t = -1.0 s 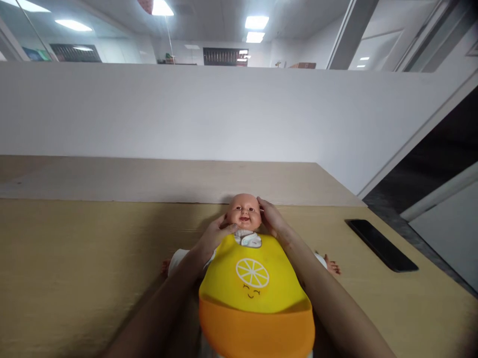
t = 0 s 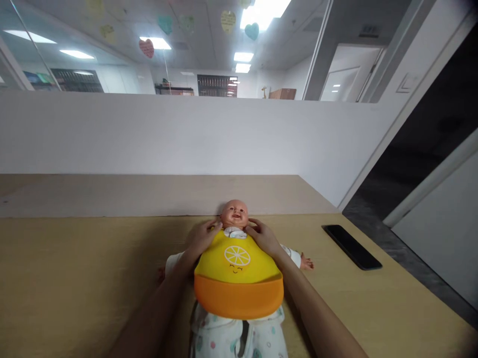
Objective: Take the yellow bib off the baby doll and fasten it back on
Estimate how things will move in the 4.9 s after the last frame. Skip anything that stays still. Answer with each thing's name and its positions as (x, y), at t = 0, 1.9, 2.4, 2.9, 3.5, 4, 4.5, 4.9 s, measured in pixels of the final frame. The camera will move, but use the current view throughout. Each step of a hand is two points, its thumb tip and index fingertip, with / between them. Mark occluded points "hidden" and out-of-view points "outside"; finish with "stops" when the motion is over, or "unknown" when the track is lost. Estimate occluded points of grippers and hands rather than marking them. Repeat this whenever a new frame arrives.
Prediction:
baby doll in white clothes: (238, 278) hidden hidden hidden outside outside outside outside
yellow bib with orange pocket: (238, 271) hidden hidden hidden outside outside outside outside

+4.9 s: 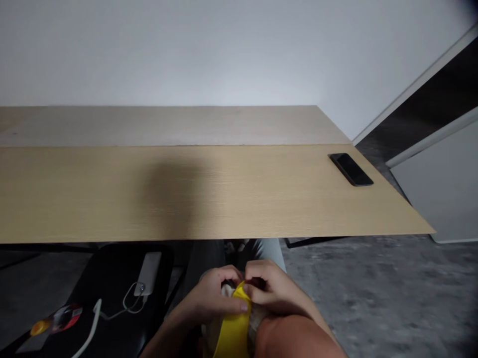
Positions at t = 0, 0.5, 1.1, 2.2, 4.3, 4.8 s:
baby doll in white clothes: (265, 333) (267, 332) (266, 328) (262, 324) (256, 312) (266, 242)
yellow bib with orange pocket: (234, 330) (235, 332) (234, 328) (230, 327) (229, 348) (240, 284)
left hand: (246, 309)/(243, 296) (251, 297)/(247, 302) (246, 295)/(248, 301) (233, 307)/(254, 287) (230, 328)/(242, 292) (236, 246)/(240, 204)
right hand: (245, 289)/(251, 292) (240, 306)/(247, 288) (247, 272)/(252, 281) (260, 259)/(257, 270) unknown

